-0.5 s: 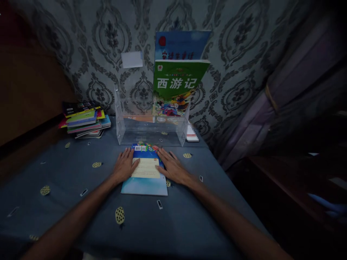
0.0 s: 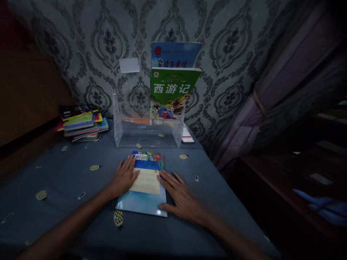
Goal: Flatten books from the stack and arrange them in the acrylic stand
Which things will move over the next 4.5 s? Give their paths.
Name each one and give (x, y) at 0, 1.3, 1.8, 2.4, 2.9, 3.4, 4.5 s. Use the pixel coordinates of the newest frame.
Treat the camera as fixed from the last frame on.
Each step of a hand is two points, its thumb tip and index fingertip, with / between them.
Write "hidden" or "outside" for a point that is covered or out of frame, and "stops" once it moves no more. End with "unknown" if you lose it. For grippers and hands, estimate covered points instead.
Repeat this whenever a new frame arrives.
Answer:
blue picture book with carp cover: (144, 183) (158, 148) (165, 138) (176, 62) (174, 76) (173, 78) (167, 97)
left hand: (137, 171)/(136, 158) (139, 155)/(141, 152) (146, 140)/(150, 134) (154, 63)/(158, 73) (157, 77)/(159, 88) (156, 82)/(158, 92) (149, 96)/(151, 99)
right hand: (158, 208)/(155, 177) (171, 165)/(165, 161) (180, 150)/(176, 140) (189, 84)/(185, 78) (185, 94)/(182, 87) unknown

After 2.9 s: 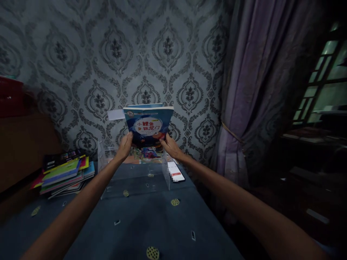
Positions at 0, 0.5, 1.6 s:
blue picture book with carp cover: (148, 127) (147, 129) (147, 141)
left hand: (132, 131)/(137, 137) (133, 134)/(137, 139) (130, 143)/(133, 144)

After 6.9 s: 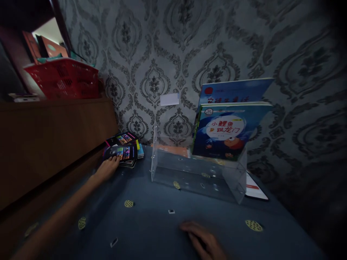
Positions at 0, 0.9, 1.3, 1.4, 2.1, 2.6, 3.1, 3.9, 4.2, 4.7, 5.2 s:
small black book with colorful pictures: (120, 153) (152, 230) (182, 235) (187, 236) (213, 249) (214, 250) (213, 249) (206, 246) (209, 245) (215, 240) (214, 243)
left hand: (112, 164)/(120, 159) (125, 245)/(148, 234) (164, 231)/(179, 224) (167, 228)/(184, 224) (185, 225)/(205, 227) (186, 215)/(194, 211) (186, 215)/(192, 211) (206, 213)/(219, 211) (211, 225)/(231, 229) outside outside
right hand: (188, 234)/(180, 230) (190, 232)/(179, 223) (200, 231)/(189, 224) (203, 232)/(193, 226) (233, 240)/(221, 233) (195, 220)/(182, 200) (223, 219)/(210, 203) (229, 209)/(216, 196) (226, 209)/(213, 195) (225, 210)/(214, 199) (223, 220)/(211, 205)

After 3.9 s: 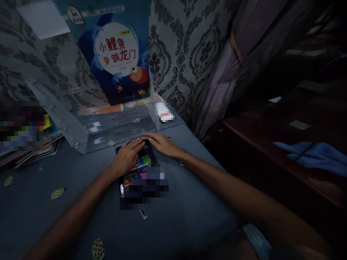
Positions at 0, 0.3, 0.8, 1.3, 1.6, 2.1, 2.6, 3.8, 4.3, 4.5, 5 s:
small black book with colorful pictures: (138, 172) (139, 170) (139, 166) (139, 169) (138, 169) (138, 173) (137, 176) (138, 175) (139, 172) (128, 177) (125, 179)
left hand: (135, 151)/(145, 144) (139, 157)/(151, 151) (149, 186)/(166, 184) (158, 196)/(167, 186) (158, 196)/(165, 186) (138, 203)/(145, 194) (119, 204)/(126, 203) (120, 158)/(125, 154) (119, 159)/(125, 153) (127, 156)/(130, 150) (152, 170)/(147, 163)
right hand: (148, 138)/(140, 134) (147, 139)/(138, 135) (146, 141)/(139, 137) (146, 148)/(138, 142) (151, 159)/(141, 154) (161, 180)/(149, 171) (143, 227)/(124, 216) (164, 204)/(150, 199) (147, 146)/(142, 142) (153, 146)/(147, 144) (156, 146)/(150, 144)

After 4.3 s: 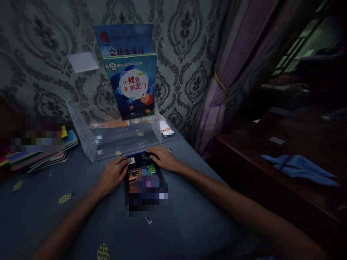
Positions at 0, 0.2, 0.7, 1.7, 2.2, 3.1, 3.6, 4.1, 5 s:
small black book with colorful pictures: (144, 180) (133, 184) (132, 185) (131, 185) (131, 185) (136, 180) (135, 174) (137, 171) (138, 171)
left hand: (127, 165)/(131, 161) (133, 164)/(135, 159) (156, 177)/(151, 171) (155, 176)/(152, 169) (154, 179)/(151, 168) (147, 172)/(146, 160) (143, 166)/(141, 156) (147, 174)/(147, 171) (152, 190)/(151, 187)
right hand: (151, 156)/(146, 152) (157, 156)/(152, 154) (160, 155)/(154, 154) (160, 159)/(154, 161) (159, 159)/(156, 164) (155, 159)/(150, 160) (148, 155)/(142, 150) (151, 165)/(142, 163) (159, 175)/(149, 173)

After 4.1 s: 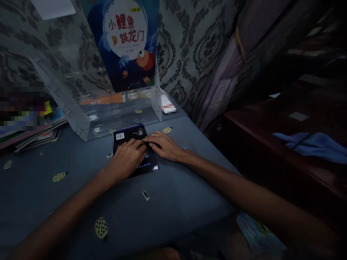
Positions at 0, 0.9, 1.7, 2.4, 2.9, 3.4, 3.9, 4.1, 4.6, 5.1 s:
left hand: (145, 153)/(145, 150) (150, 169)/(149, 165) (141, 185)/(144, 167) (111, 197)/(119, 185) (108, 194)/(118, 183) (113, 142)/(118, 141) (119, 136)/(121, 139) (126, 136)/(130, 134) (136, 132)/(143, 128) (135, 134)/(145, 127)
right hand: (149, 143)/(140, 142) (158, 154)/(147, 152) (163, 173)/(153, 171) (134, 200)/(119, 191) (129, 200)/(114, 192) (129, 202)/(115, 195) (132, 171)/(122, 163) (138, 147)/(132, 139) (143, 134)/(136, 128) (144, 135)/(138, 131)

